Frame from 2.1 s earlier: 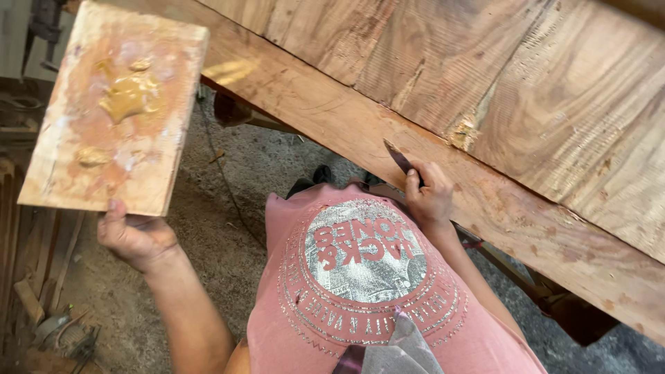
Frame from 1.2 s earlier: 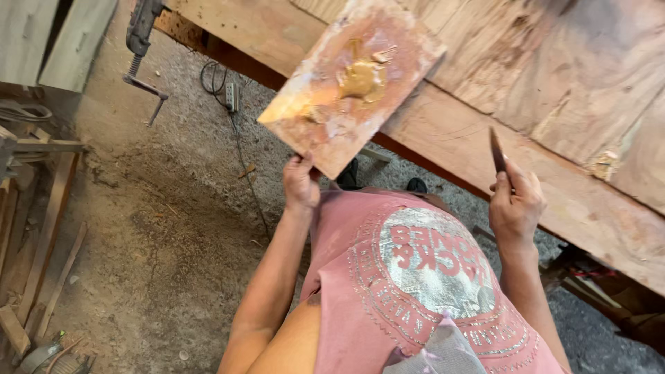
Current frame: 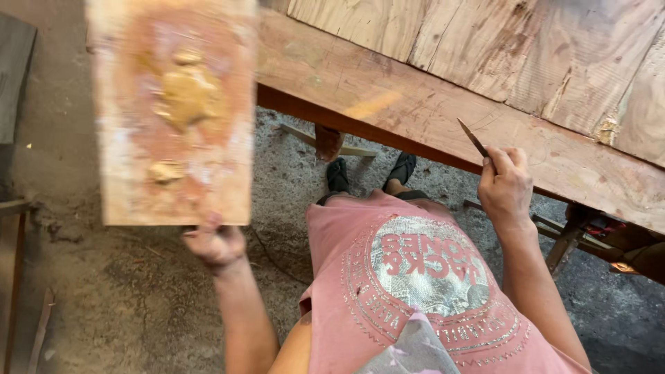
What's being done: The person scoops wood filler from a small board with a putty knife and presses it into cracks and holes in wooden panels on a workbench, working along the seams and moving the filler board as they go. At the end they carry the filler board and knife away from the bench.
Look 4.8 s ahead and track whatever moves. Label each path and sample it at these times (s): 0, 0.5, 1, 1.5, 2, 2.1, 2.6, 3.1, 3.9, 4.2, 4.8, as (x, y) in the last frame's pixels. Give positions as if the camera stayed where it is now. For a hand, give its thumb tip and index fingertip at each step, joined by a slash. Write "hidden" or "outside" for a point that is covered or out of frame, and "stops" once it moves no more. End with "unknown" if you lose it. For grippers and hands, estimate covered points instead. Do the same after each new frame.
small wooden filler board: (175, 104) (357, 88) (356, 91) (319, 105) (316, 99) (317, 99) (320, 97) stops
putty knife: (477, 143) (392, 147) (344, 148) (448, 103) (437, 93) (438, 99) (432, 87) (430, 86) (446, 92) (436, 91) (450, 100)
left hand: (217, 216)/(182, 185) (344, 179)/(349, 167) (354, 179)/(353, 172) (308, 194)/(300, 171) (306, 185)/(300, 167) (306, 184)/(299, 165) (309, 181)/(303, 164) (312, 179)/(307, 164) (314, 179)/(310, 163) (312, 179)/(310, 163) (307, 179)/(305, 164)
right hand: (488, 160)/(487, 149) (418, 159)/(405, 147) (372, 160)/(348, 144) (459, 121)/(453, 107) (450, 109)/(443, 92) (447, 114)/(439, 100) (447, 108)/(436, 90) (442, 102)/(432, 84) (457, 105)/(447, 91) (449, 107)/(444, 90) (457, 116)/(452, 96)

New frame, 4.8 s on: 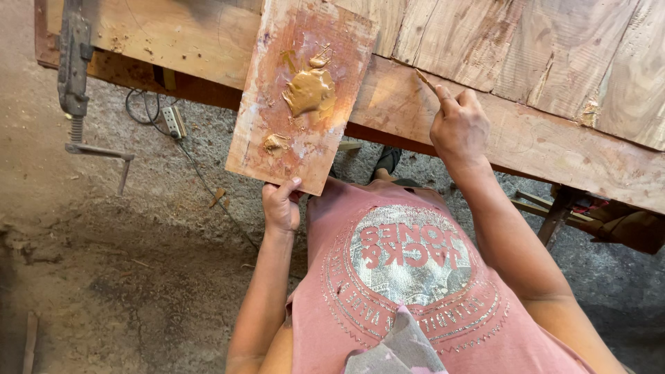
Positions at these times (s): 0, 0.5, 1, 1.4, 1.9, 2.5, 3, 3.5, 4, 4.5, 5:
small wooden filler board: (303, 93) (305, 93) (306, 92) (307, 91) (298, 90) (256, 67) (313, 57) (345, 64) (342, 70) (325, 71) (292, 72)
putty knife: (434, 89) (445, 85) (428, 83) (410, 81) (391, 80) (528, 155) (465, 172) (485, 167) (500, 173) (484, 163) (468, 163)
left hand: (296, 181)/(291, 164) (297, 180)/(293, 162) (297, 176)/(294, 161) (298, 176)/(294, 160) (292, 179)/(285, 155) (271, 164)/(265, 135) (299, 165)/(299, 136) (328, 156)/(329, 130) (334, 157)/(335, 134) (322, 167)/(319, 138) (306, 160)/(295, 134)
right hand: (442, 105)/(436, 85) (457, 100)/(445, 88) (435, 101)/(424, 84) (425, 104)/(412, 79) (411, 103)/(397, 73) (505, 163)/(540, 154) (459, 183)/(476, 170) (475, 172)/(500, 160) (496, 188)/(508, 176) (482, 176)/(495, 163) (466, 176)/(475, 159)

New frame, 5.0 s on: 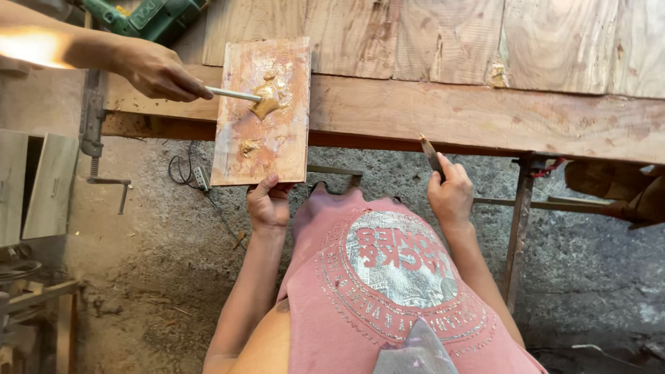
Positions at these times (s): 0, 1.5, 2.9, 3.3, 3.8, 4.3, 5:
small wooden filler board: (264, 111) (255, 101) (224, 85) stops
putty knife: (433, 159) (314, 115) (380, 102) (376, 108) (399, 108) (396, 104) (345, 109)
left hand: (273, 175)/(265, 157) (271, 179)/(273, 172) (325, 150)/(327, 123) (334, 164)/(329, 120) (336, 174)/(329, 119) (340, 171)/(329, 118) (331, 152)/(328, 118)
right hand: (435, 172)/(439, 154) (329, 121)/(318, 112) (394, 109)/(379, 100) (390, 121)/(379, 107) (404, 115)/(396, 106) (402, 113)/(394, 101) (346, 117)/(346, 91)

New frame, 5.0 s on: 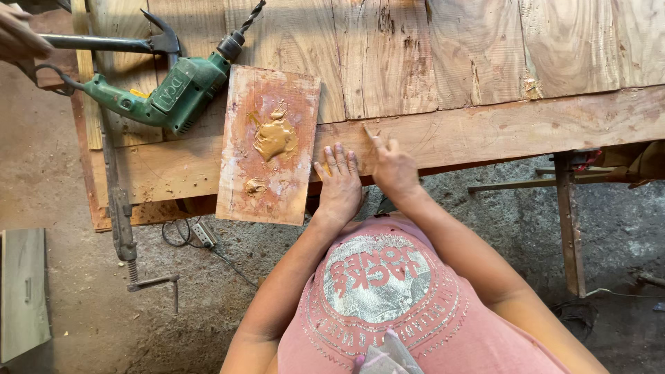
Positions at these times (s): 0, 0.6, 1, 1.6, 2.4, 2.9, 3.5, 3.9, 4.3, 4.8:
putty knife: (374, 140) (359, 140) (432, 128) (455, 165) (444, 153) (433, 154) (432, 144) (439, 151) (437, 134) (417, 122)
left hand: (359, 182)/(350, 150) (349, 181)/(344, 149) (351, 183)/(343, 146) (368, 175)/(344, 144) (355, 160)/(339, 153) (337, 168)/(325, 150) (345, 167)/(333, 146) (349, 158)/(333, 134) (351, 156)/(332, 131) (355, 157)/(349, 147)
right hand: (377, 148)/(372, 124) (360, 151)/(350, 119) (433, 132)/(430, 126) (454, 177)/(457, 159) (442, 166)/(446, 148) (436, 166)/(436, 150) (434, 159)/(436, 144) (448, 170)/(441, 145) (449, 145)/(443, 134) (430, 121)/(416, 115)

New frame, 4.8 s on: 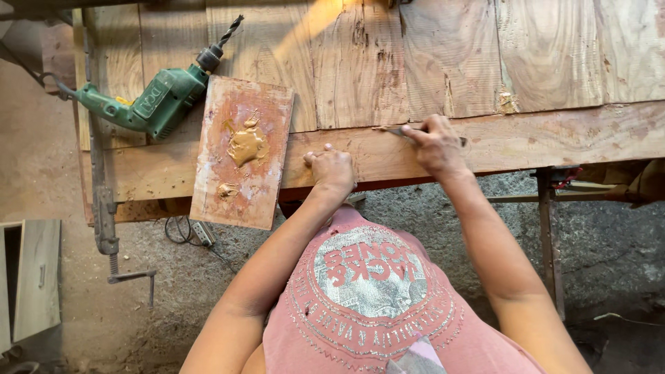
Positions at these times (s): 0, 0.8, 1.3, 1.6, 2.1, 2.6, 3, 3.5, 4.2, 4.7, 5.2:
putty knife: (400, 132) (413, 137) (423, 138) (396, 141) (405, 142) (401, 140) (423, 141) (422, 147) (417, 145) (410, 138) (422, 136)
right hand: (412, 132)/(399, 125) (424, 142)/(416, 133) (432, 142)/(429, 129) (392, 144)/(399, 126) (398, 146)/(400, 132) (392, 150)/(394, 133) (419, 147)/(423, 132) (417, 156)/(423, 138) (416, 153)/(418, 141) (402, 155)/(411, 136) (423, 150)/(426, 132)

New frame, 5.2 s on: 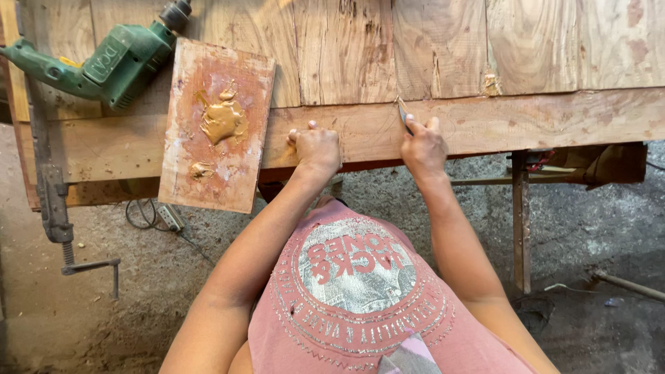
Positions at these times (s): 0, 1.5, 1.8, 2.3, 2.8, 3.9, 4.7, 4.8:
putty knife: (404, 117) (399, 115) (415, 111) (409, 126) (399, 115) (398, 127) (354, 134) (332, 142)
left hand: (326, 144)/(323, 136) (327, 157)/(323, 146) (327, 154)/(323, 142) (326, 153)/(324, 145) (328, 165)/(318, 146) (319, 159)/(299, 129) (261, 188)/(256, 200) (242, 191)/(241, 192)
right hand: (405, 131)/(408, 113) (402, 125)/(402, 112) (416, 120)/(417, 107) (404, 127)/(404, 114) (408, 123)/(400, 113) (403, 135)/(400, 122) (361, 148)/(353, 129) (351, 149)/(338, 135)

